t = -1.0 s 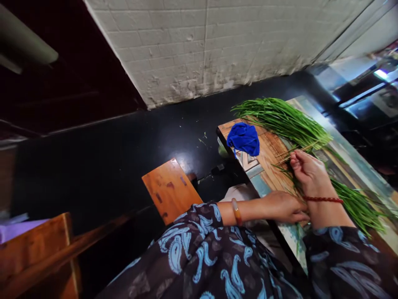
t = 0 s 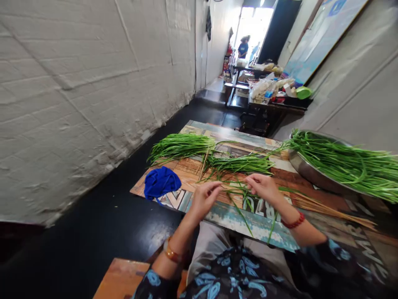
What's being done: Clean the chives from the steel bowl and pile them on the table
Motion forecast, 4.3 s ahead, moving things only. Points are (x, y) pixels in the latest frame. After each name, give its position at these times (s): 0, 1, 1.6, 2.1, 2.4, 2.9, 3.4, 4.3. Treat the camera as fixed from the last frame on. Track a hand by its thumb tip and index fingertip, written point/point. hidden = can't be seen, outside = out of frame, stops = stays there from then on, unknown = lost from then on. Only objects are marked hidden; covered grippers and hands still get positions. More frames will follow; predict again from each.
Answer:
left hand: (219, 188)/(222, 184) (196, 144)/(197, 130) (220, 150)/(220, 153) (256, 157)/(254, 159) (224, 186)/(227, 184) (254, 176)/(254, 163) (258, 169)/(258, 161) (287, 184)/(287, 184)
right hand: (245, 179)/(245, 184) (289, 179)/(281, 184) (295, 180)/(285, 185) (295, 183)/(285, 184) (303, 194)/(294, 193) (379, 231)/(366, 225) (354, 215)/(344, 209) (309, 194)/(305, 194)

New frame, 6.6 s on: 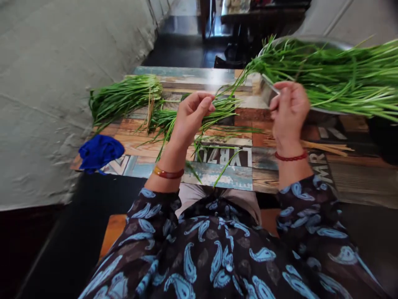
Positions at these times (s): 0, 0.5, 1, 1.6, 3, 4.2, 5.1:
thin bamboo skewer: (279, 94) (298, 100) (302, 96) (294, 99) (243, 122) stops
thin green chive leaf: (225, 167) (218, 156) (198, 178) hidden (221, 124) (222, 131) (224, 129)
left hand: (213, 102)/(216, 105) (218, 173)/(223, 168) (200, 174)/(202, 174) (209, 119)/(203, 125) (229, 118)/(225, 116) (226, 113)/(222, 118) (234, 122)/(227, 122)
right hand: (283, 90)/(272, 91) (302, 85)/(291, 90) (305, 82)/(287, 90) (295, 84)/(278, 94) (233, 117)/(230, 120) (237, 114)/(238, 120) (232, 117)/(234, 122)

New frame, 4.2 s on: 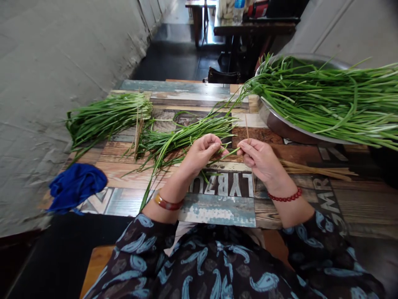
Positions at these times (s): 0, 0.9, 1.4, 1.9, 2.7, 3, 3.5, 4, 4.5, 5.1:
thin bamboo skewer: (250, 153) (248, 153) (257, 149) (262, 154) (261, 161) (260, 159) (250, 164) (241, 166) (243, 174) (243, 174)
thin green chive leaf: (221, 158) (224, 156) (213, 169) hidden hidden hidden hidden hidden hidden hidden
chive stalks with pale ends: hidden hidden hidden hidden (194, 135) (187, 149) (205, 147) (202, 152) (207, 154) (208, 154)
left hand: (226, 143)/(220, 146) (236, 155)/(226, 151) (225, 158)/(225, 159) (200, 128)/(201, 129) (198, 126)/(198, 129) (194, 124)/(193, 127) (223, 140)/(223, 142) (221, 141)/(218, 145) stops
right hand: (238, 144)/(239, 147) (233, 148)/(235, 150) (247, 137)/(241, 139) (254, 139)/(249, 132) (248, 140)/(241, 134) (248, 140)/(240, 134) (238, 150)/(229, 141) (232, 157)/(224, 157) (233, 163)/(221, 147) (233, 163)/(219, 146)

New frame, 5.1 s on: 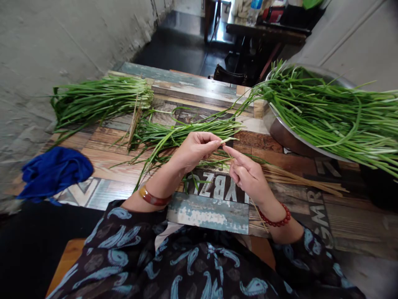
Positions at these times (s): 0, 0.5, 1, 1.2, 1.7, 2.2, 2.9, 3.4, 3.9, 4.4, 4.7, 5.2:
thin bamboo skewer: (243, 179) (242, 179) (241, 179) (240, 180) (241, 180) (242, 181) (244, 182) (248, 188) (246, 182) (244, 179) stops
chive stalks with pale ends: (208, 154) (208, 154) (207, 156) (207, 157) (208, 157) (211, 160) (212, 165) (212, 182) (215, 168) (213, 161) stops
left hand: (226, 143)/(223, 147) (225, 143)/(222, 149) (225, 145)/(223, 151) (225, 147)/(224, 153) (225, 149)/(223, 155) (228, 150)/(227, 158) (233, 153)/(230, 158) (221, 158)/(219, 160) (220, 148)/(219, 149) (227, 147)/(223, 151) stops
right hand: (233, 166)/(221, 148) (233, 166)/(221, 147) (233, 166)/(222, 148) (233, 166)/(223, 151) (233, 166)/(224, 159) (232, 164)/(226, 159) (232, 160)/(229, 164) (233, 186)/(230, 192) (233, 167)/(226, 168) (231, 161)/(223, 161) stops

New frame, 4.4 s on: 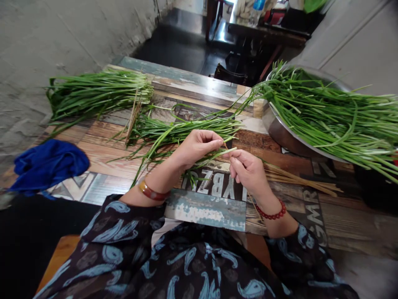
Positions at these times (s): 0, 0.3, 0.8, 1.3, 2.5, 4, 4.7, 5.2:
thin bamboo skewer: (242, 177) (242, 177) (242, 177) (240, 178) (242, 185) (242, 175) stops
chive stalks with pale ends: (212, 159) (212, 159) (212, 159) (211, 159) (211, 178) (213, 160) stops
left hand: (226, 144)/(222, 149) (226, 144)/(222, 147) (228, 145)/(222, 147) (230, 150)/(223, 151) (225, 166)/(224, 167) (227, 145)/(222, 146) (227, 144)/(222, 146) (228, 148)/(222, 150)
right hand: (230, 158)/(222, 159) (230, 158)/(222, 159) (229, 159)/(221, 159) (229, 157)/(223, 158) (225, 175)/(221, 180) (230, 156)/(225, 159) stops

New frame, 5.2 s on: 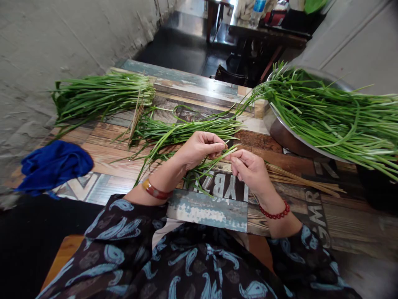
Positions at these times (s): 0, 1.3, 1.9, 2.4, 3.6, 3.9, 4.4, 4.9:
thin bamboo skewer: (243, 176) (244, 178) (244, 179) (241, 179) (234, 190) (236, 184) (246, 185) (249, 191)
chive stalks with pale ends: (214, 162) (211, 160) (212, 163) (208, 165) (208, 171) (207, 168) (212, 161) (213, 167)
left hand: (230, 148)/(223, 150) (231, 144)/(223, 153) (233, 147)/(226, 160) (233, 150)/(225, 158) (239, 157)/(225, 164) (235, 150)/(225, 159) (221, 131)/(222, 136) (219, 133)/(222, 135)
right hand: (230, 158)/(226, 162) (231, 157)/(230, 163) (230, 157)/(230, 162) (225, 157)/(227, 165) (242, 149)/(237, 152) (240, 161)/(238, 163) (230, 162)/(229, 170) (229, 171)/(233, 178)

